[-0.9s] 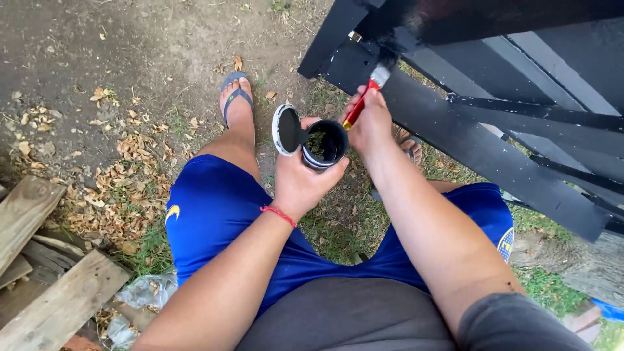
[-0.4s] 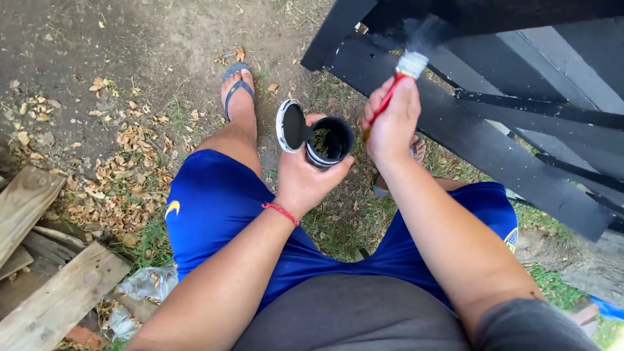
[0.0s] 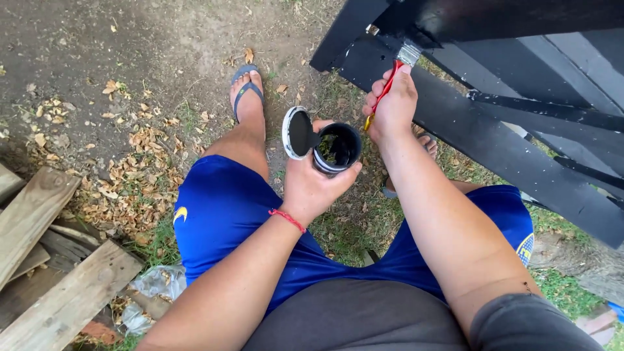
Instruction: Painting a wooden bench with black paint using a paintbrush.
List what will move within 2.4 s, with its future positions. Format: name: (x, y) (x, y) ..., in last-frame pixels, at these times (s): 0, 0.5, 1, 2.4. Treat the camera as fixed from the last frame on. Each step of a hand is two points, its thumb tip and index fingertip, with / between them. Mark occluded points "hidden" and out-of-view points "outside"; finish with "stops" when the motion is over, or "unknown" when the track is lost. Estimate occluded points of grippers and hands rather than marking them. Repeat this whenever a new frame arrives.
red-handled paintbrush: (398, 68) (427, 70) (447, 71) (438, 128)
right hand: (409, 67)/(385, 77) (444, 67)/(419, 77) (444, 83)/(427, 82) (436, 134)/(412, 134)

